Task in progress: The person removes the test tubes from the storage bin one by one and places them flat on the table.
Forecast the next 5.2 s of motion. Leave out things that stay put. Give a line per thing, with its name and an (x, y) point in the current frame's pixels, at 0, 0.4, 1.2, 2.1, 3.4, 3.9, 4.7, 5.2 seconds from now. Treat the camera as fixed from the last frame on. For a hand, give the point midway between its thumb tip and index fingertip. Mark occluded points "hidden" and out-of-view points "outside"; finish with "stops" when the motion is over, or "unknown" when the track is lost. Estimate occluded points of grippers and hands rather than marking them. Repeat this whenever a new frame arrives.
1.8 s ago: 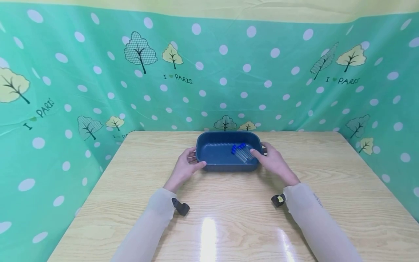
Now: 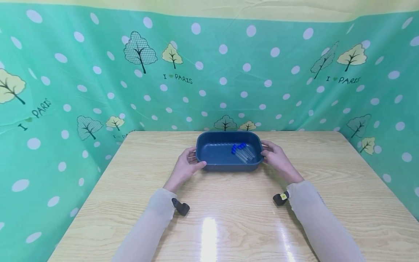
left hand: (198, 156) (197, 154) (200, 147) (217, 146) (229, 149) (232, 152) (235, 154) (237, 153)

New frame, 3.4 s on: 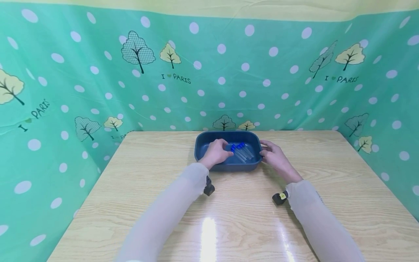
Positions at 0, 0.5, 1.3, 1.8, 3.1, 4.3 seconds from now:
left hand: (228, 149) (231, 152) (234, 154) stops

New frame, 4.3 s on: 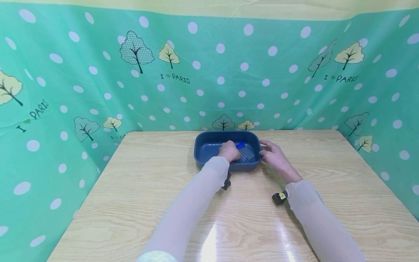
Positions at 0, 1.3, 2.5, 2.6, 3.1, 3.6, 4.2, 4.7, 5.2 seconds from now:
clear test tube with blue cap: hidden (234, 151) (222, 145) (220, 145) (209, 143) (199, 144) (191, 145) (189, 151) (189, 156)
left hand: (233, 154) (236, 148) (223, 139) (221, 139) (210, 137) (199, 138) (189, 140) (187, 146) (186, 152)

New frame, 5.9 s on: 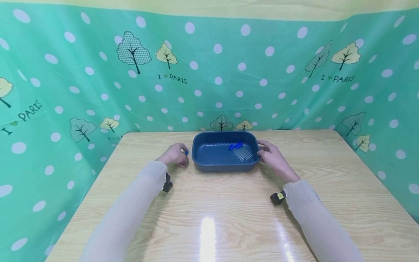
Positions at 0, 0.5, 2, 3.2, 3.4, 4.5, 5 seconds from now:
left hand: (184, 157) (184, 157) (183, 155) (186, 148) (188, 146) (205, 139) (215, 145)

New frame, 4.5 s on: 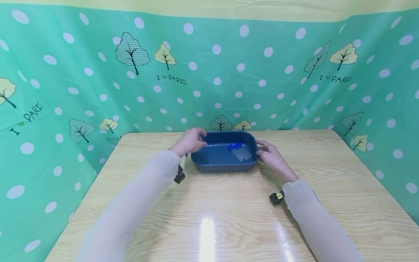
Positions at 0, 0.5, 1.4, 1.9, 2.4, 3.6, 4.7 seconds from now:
left hand: (204, 140) (214, 145) (227, 150) (230, 152) (234, 155) (234, 157) (231, 157)

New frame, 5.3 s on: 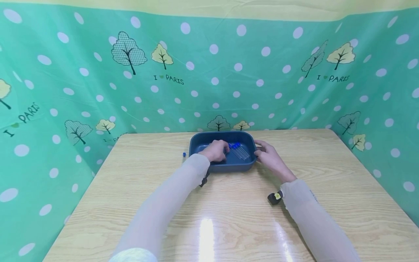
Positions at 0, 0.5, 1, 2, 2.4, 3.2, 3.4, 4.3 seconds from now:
clear test tube with blue cap: (227, 153) (226, 152) (226, 151) (224, 150) (221, 149) (214, 147) (210, 146) (197, 147)
left hand: (224, 156) (224, 154) (223, 154) (222, 151) (219, 150) (212, 150) (208, 150) (194, 152)

